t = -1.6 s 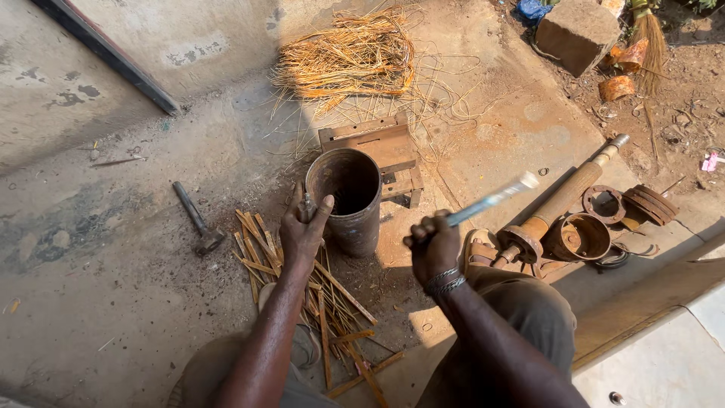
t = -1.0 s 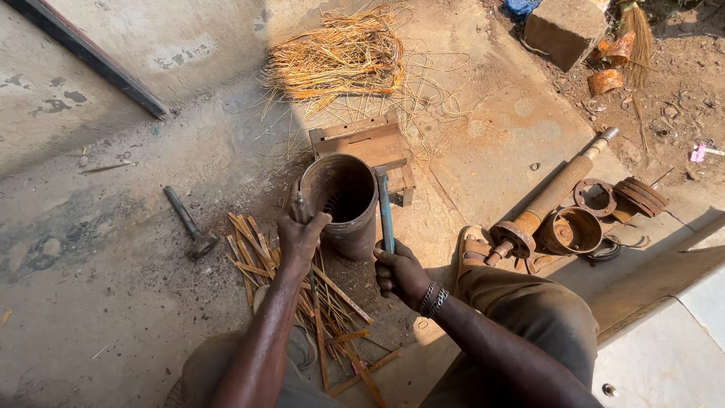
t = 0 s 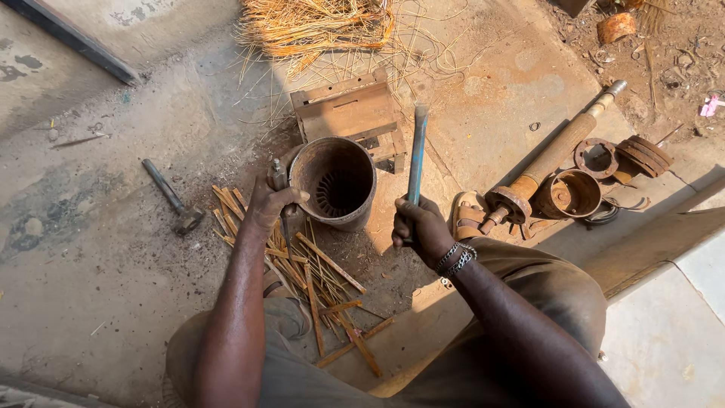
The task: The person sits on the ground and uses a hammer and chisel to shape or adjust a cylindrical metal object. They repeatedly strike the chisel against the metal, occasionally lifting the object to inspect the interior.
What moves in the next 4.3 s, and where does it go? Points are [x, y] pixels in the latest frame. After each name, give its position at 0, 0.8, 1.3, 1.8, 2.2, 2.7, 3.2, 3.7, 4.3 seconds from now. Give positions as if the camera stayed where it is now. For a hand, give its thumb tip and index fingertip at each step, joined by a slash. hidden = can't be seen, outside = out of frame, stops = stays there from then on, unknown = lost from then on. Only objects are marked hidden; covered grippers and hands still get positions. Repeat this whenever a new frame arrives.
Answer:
blue steel chisel: [416, 170] [374, 194] [376, 212] [615, 171] [440, 170] [368, 213] [636, 239] outside [379, 130]
long wooden-handled screwdriver: [279, 185] [272, 204] [252, 183] [261, 209] [241, 226] [254, 211] [196, 256] outside [89, 272]
left hand: [301, 195]/[297, 160] [288, 206]/[281, 208] [282, 169]/[280, 169] [278, 208]/[269, 210] [268, 223]/[259, 235] [275, 212]/[264, 221] [215, 253]/[190, 219] [82, 386]/[103, 341] [148, 231]/[109, 184]
right hand: [407, 198]/[406, 207] [377, 224]/[374, 231] [376, 245]/[375, 249] [599, 150]/[580, 160] [381, 240]/[375, 235] [368, 259]/[366, 254] [559, 241]/[573, 235] outside [367, 166]/[371, 174]

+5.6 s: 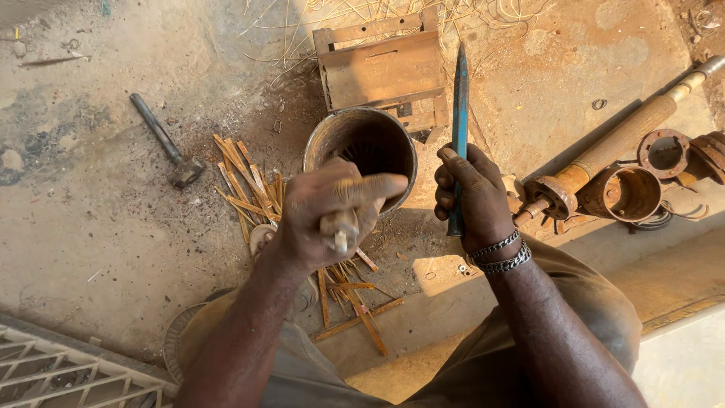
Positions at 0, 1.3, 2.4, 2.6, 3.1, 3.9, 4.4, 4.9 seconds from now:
rusty metal cylinder (motor casing): [361, 156] [363, 160] [376, 196] [375, 197] [353, 176] [341, 185] [327, 195] [337, 201]
blue steel chisel: [460, 138] [377, 106] [492, 153] [480, 145] [436, 177] [407, 164] [392, 198] [447, 195]
long wooden-handled screwdriver: [341, 224] [153, 338] [318, 168] [324, 202] [274, 184] [261, 165] [216, 182] [380, 366]
left hand: [377, 223]/[399, 189] [195, 298]/[182, 275] [354, 160]/[342, 145] [357, 191]/[332, 152] [286, 199]/[291, 151] [277, 168]/[274, 151] [248, 163]/[243, 154] outside
right hand: [449, 151]/[443, 156] [374, 176]/[385, 156] [462, 161]/[479, 168] [448, 169]/[468, 165] [389, 203]/[420, 197] [366, 189]/[394, 173] [354, 217]/[379, 205] [435, 197]/[436, 195]

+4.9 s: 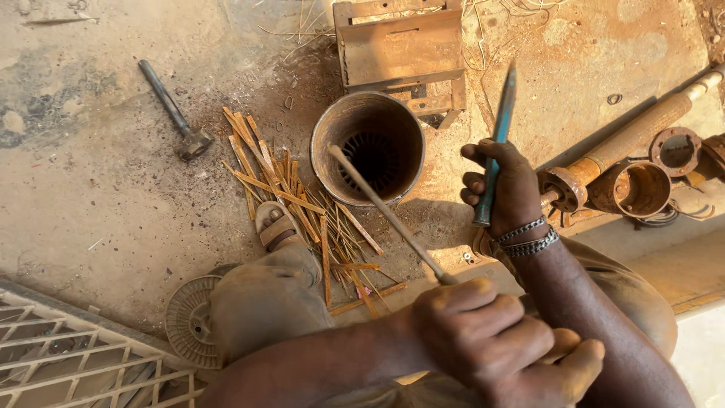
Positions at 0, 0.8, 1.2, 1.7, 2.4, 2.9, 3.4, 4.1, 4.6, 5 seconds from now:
blue steel chisel: [497, 143] [586, 138] outside [544, 395] outside outside [502, 343] [488, 369] [512, 359] [445, 343]
long wooden-handled screwdriver: [447, 280] [438, 201] [408, 224] [398, 245] [402, 238] [412, 236] [405, 235] [408, 243] [405, 234] [402, 228]
left hand: [560, 343]/[588, 344] [526, 241]/[544, 217] [496, 258]/[523, 224] [473, 270]/[486, 253] [478, 263]/[488, 246] [484, 257]/[488, 238] [478, 255]/[494, 238] [470, 263]/[495, 252] [474, 251]/[489, 237] [472, 250]/[499, 236]
right hand: [486, 144]/[485, 144] [588, 171]/[555, 147] outside/[626, 372] outside/[477, 389] outside/[510, 401] outside [492, 405]/[469, 388] outside outside/[476, 391] [452, 402]/[458, 386]

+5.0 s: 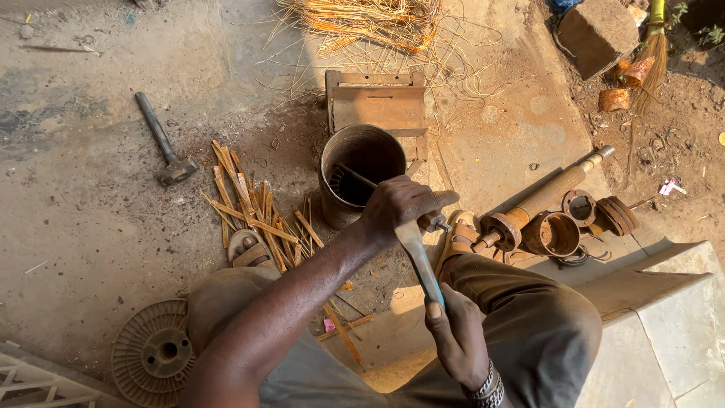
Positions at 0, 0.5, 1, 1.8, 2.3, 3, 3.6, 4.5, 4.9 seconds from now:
blue steel chisel: [425, 275] [524, 304] [526, 377] [486, 281] [469, 283] [441, 265] [506, 288] [559, 386] [504, 365]
left hand: [442, 213]/[459, 196] [445, 224]/[454, 208] [444, 226]/[454, 211] [447, 231]/[458, 214] [444, 228]/[457, 210] [446, 223]/[438, 213] [440, 222]/[450, 215] [433, 222]/[446, 212] [428, 223]/[444, 214]
right hand: [432, 306]/[433, 315] [499, 329]/[470, 319] [487, 364]/[458, 337] [479, 317]/[452, 299] [461, 315]/[439, 301] [444, 300]/[433, 306] [486, 323]/[460, 311] [509, 383]/[484, 344] [481, 377]/[451, 353]

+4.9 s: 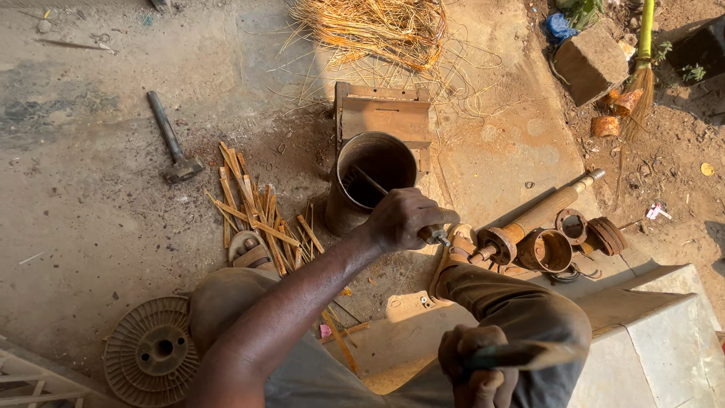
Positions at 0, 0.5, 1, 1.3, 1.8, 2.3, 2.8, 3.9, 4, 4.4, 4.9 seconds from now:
blue steel chisel: [515, 356] [556, 382] [464, 289] [518, 383] [500, 346] [443, 259] [453, 276] [526, 365] [450, 259] [451, 255] [441, 277]
left hand: [440, 227]/[457, 219] [441, 226]/[454, 219] [437, 229]/[451, 220] [437, 232]/[451, 228] [437, 230]/[451, 224] [435, 225]/[435, 228] [440, 227]/[442, 224] [441, 225]/[451, 217] stops
right hand: [494, 366]/[464, 345] [518, 360]/[479, 331] [474, 332]/[449, 318] [499, 380]/[464, 352] [493, 351]/[461, 332] [459, 298]/[438, 303] [454, 308]/[434, 313] [515, 369]/[486, 332] [479, 315]/[459, 298] [482, 303]/[453, 294] [450, 306]/[435, 317]

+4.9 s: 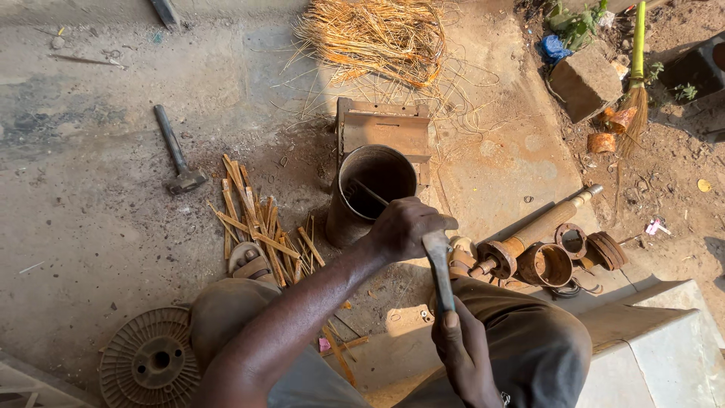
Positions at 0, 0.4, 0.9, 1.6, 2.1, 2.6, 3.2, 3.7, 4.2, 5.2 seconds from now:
rusty metal cylinder (motor casing): [372, 194] [372, 194] [372, 194] [372, 194] [372, 194] [371, 184] [376, 181] [379, 179] [381, 180] [412, 158]
blue steel chisel: [443, 288] [433, 284] [558, 309] [495, 256] [528, 257] [628, 308] [487, 236] [511, 241] [539, 255] [520, 187]
long wooden-handled screwdriver: [404, 218] [404, 217] [404, 220] [407, 217] [418, 202] [418, 203] [423, 202] [424, 201] [421, 205] [418, 205]
left hand: [447, 233]/[451, 225] [445, 235]/[453, 225] [450, 231]/[455, 221] [447, 224]/[457, 213] [455, 213]/[460, 191] [462, 211]/[459, 199] [468, 209]/[464, 198] [467, 209]/[467, 195] [462, 211]/[464, 195] [437, 199]/[460, 184]
right hand: [453, 318]/[437, 329] [442, 315]/[430, 327] [519, 332]/[483, 314] [497, 283]/[468, 291] [521, 287]/[492, 271] [589, 313]/[562, 284] [481, 262]/[468, 276] [503, 267]/[485, 272] [531, 280]/[512, 283] [489, 217]/[489, 222]

